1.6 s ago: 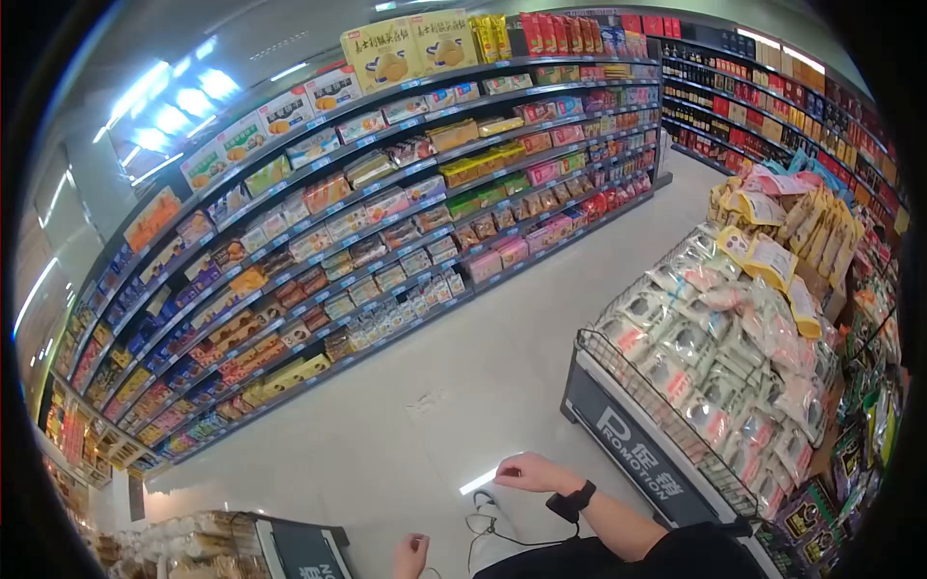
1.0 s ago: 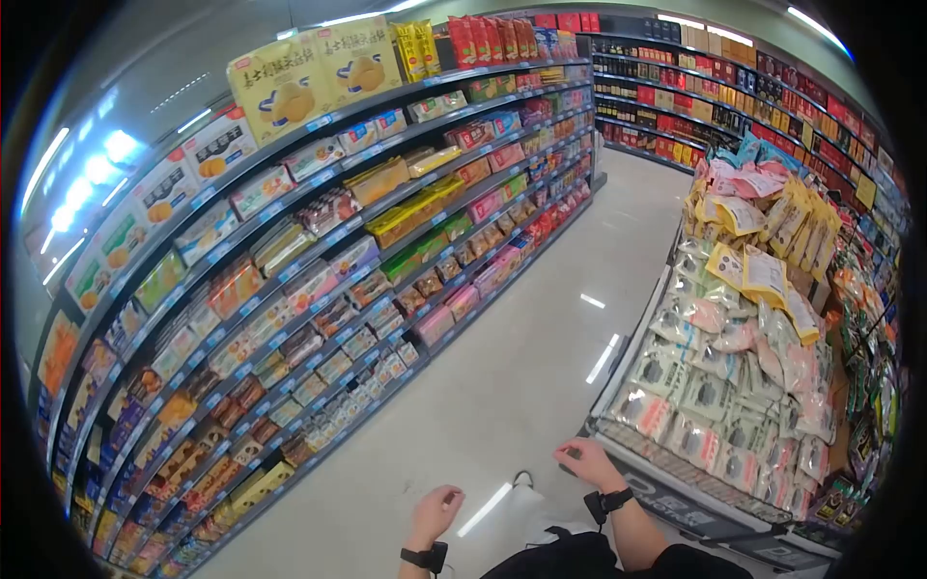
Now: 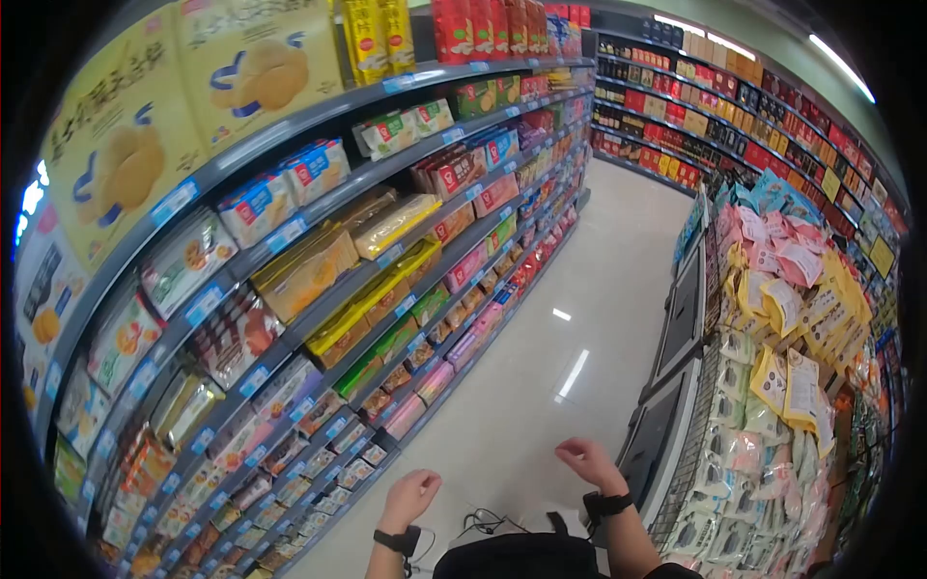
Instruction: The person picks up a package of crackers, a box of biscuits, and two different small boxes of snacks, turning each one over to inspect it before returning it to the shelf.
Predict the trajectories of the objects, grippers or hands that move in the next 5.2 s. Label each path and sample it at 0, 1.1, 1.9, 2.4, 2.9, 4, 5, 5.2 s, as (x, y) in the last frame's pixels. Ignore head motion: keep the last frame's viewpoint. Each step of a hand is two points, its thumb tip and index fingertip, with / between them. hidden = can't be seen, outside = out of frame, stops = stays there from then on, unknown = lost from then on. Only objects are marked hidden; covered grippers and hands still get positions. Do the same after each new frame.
clear and yellow cracker package: (397, 226) (397, 226) (395, 224) (394, 217) (390, 216) (404, 215) (421, 237) (422, 236)
left hand: (439, 482)/(436, 479) (401, 270)/(385, 261) (379, 259)/(359, 255) (378, 248)/(361, 247) (375, 240)/(355, 240) (391, 235)/(366, 238) (394, 263)/(385, 268) (407, 256)/(393, 261)
right hand: (558, 453)/(560, 449) (483, 221)/(480, 213) (442, 212)/(429, 187) (430, 196)/(426, 186) (421, 192)/(417, 178) (439, 197)/(432, 189) (446, 207)/(439, 213) (445, 208)/(438, 214)

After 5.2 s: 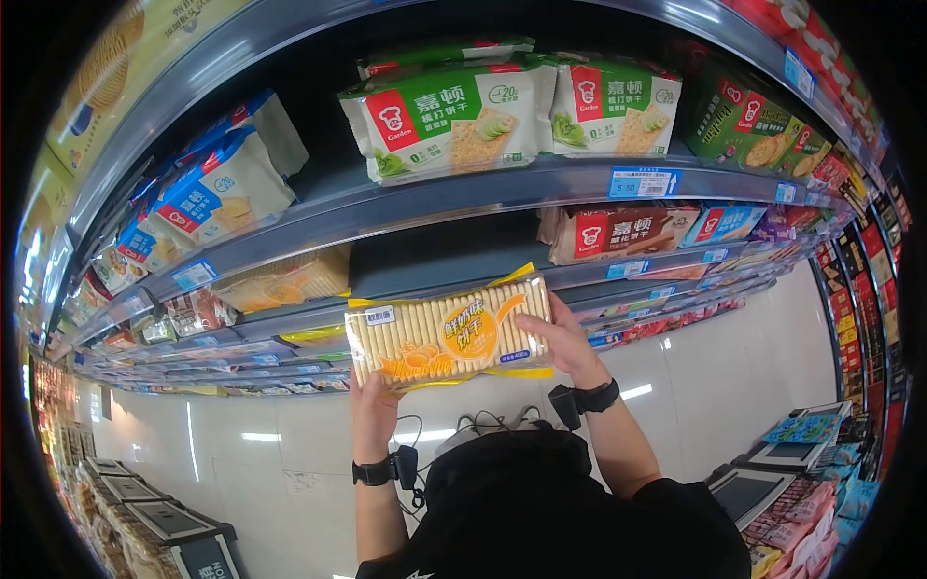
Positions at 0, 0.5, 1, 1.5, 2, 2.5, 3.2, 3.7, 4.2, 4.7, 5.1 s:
clear and yellow cracker package: (448, 331) (450, 337) (448, 333) (456, 323) (424, 327) (408, 362) (455, 385) (483, 336) (468, 324) (462, 335) (463, 336)
left hand: (375, 374)/(372, 347) (376, 382)/(370, 352) (375, 381)/(372, 351) (376, 366)/(382, 347) (352, 356)/(409, 325) (350, 374)/(386, 337) (373, 355)/(431, 327) (375, 389)/(428, 378) (407, 407)/(410, 368) (365, 406)/(385, 370) (366, 403)/(388, 369)
right hand: (519, 314)/(520, 292) (521, 332)/(522, 303) (519, 330)/(522, 295) (525, 333)/(541, 279) (493, 376)/(512, 320) (492, 445)/(487, 410) (487, 330)/(460, 328) (515, 311)/(500, 298) (513, 326)/(509, 293) (530, 344)/(512, 309) (530, 343)/(514, 308)

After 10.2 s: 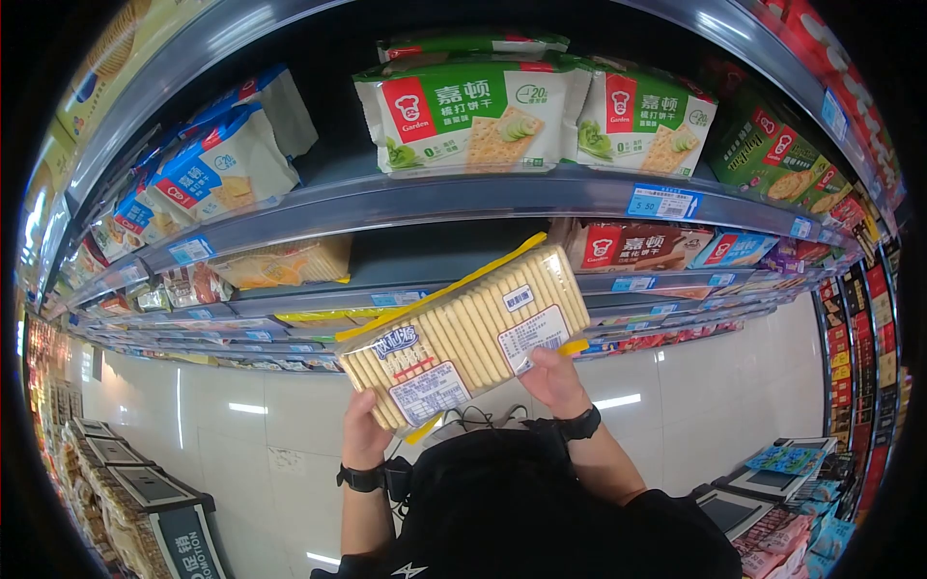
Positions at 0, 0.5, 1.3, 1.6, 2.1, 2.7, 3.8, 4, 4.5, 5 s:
clear and yellow cracker package: (463, 333) (464, 334) (458, 338) (441, 344) (424, 353) (422, 359) (448, 370) (367, 360) (381, 363) (411, 370)
right hand: (532, 352)/(513, 311) (532, 353)/(514, 312) (527, 363)/(511, 317) (509, 372)/(494, 325) (488, 383)/(480, 336) (481, 394)/(476, 348) (444, 403)/(447, 367) (366, 423)/(337, 403) (426, 389)/(444, 333) (490, 366)/(498, 329)

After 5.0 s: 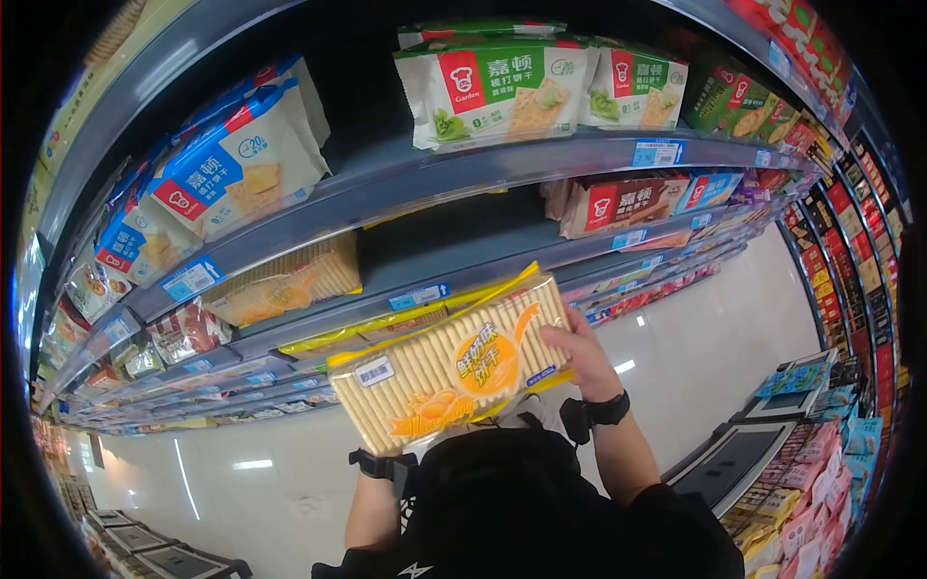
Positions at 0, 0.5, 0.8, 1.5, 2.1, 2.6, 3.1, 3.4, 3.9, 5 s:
clear and yellow cracker package: (452, 362) (466, 342) (461, 341) (461, 351) (449, 374) (426, 367) (413, 364) (474, 328) (486, 352) (409, 342)
left hand: (414, 400)/(394, 366) (390, 376)/(382, 351) (386, 379)/(376, 352) (384, 379)/(340, 332) (357, 397)/(344, 377) (322, 387)/(350, 352) (376, 398)/(366, 346) (417, 410)/(388, 348) (392, 378)/(366, 340) (337, 416)/(338, 394)
right hand: (539, 332)/(530, 298) (544, 329)/(547, 289) (539, 335)/(545, 284) (543, 364)/(559, 327) (560, 404)/(573, 359) (527, 410)/(531, 415) (492, 425)/(500, 418) (543, 375)/(580, 325) (565, 364)/(570, 314) (501, 266)/(490, 260)

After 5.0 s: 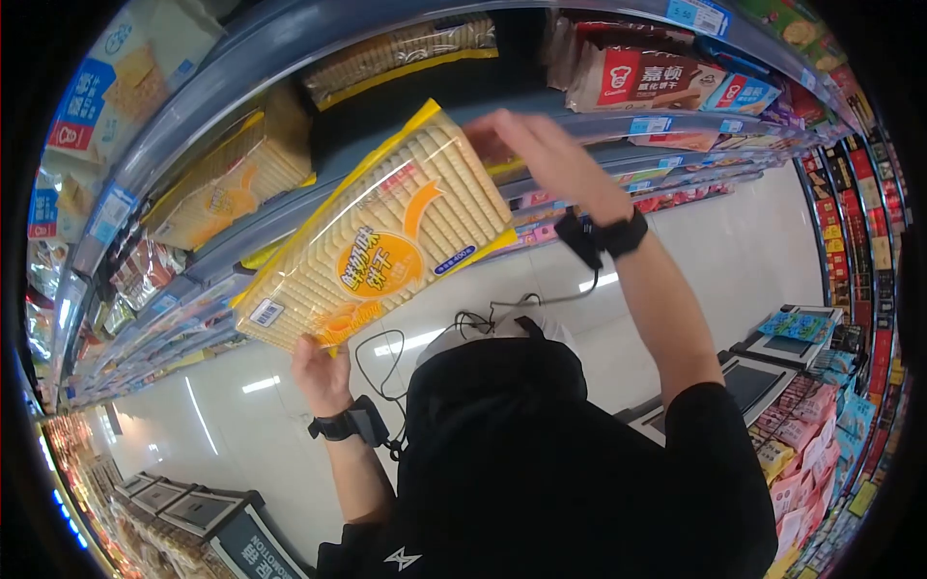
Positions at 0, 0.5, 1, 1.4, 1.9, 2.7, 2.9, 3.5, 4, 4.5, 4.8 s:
clear and yellow cracker package: (377, 239) (344, 273) (344, 283) (350, 276) (351, 275) (343, 278) (345, 280) (349, 278) (361, 277) (381, 299) (381, 304)
clear and yellow cracker package: (401, 58) (384, 63) (382, 67) (399, 73) (418, 88) (409, 103) (405, 101) (418, 74) (419, 80) (410, 55) (413, 41)
left hand: (295, 337)/(297, 309) (287, 383)/(289, 350) (293, 390)/(294, 354) (296, 381)/(298, 344) (294, 371)/(303, 326) (293, 366)/(300, 323) (293, 367)/(300, 327) (296, 368)/(303, 329) (301, 364)/(310, 327) (308, 378)/(316, 338) (312, 386)/(319, 343)
right hand: (483, 129)/(471, 126) (407, 67)/(403, 29) (397, 52)/(394, 38) (421, 63)/(408, 57) (447, 89)/(426, 84) (451, 119)/(406, 48) (437, 116)/(405, 66) (414, 114)/(409, 45) (428, 96)/(415, 36) (417, 35)/(416, 24) (404, 22)/(403, 12)

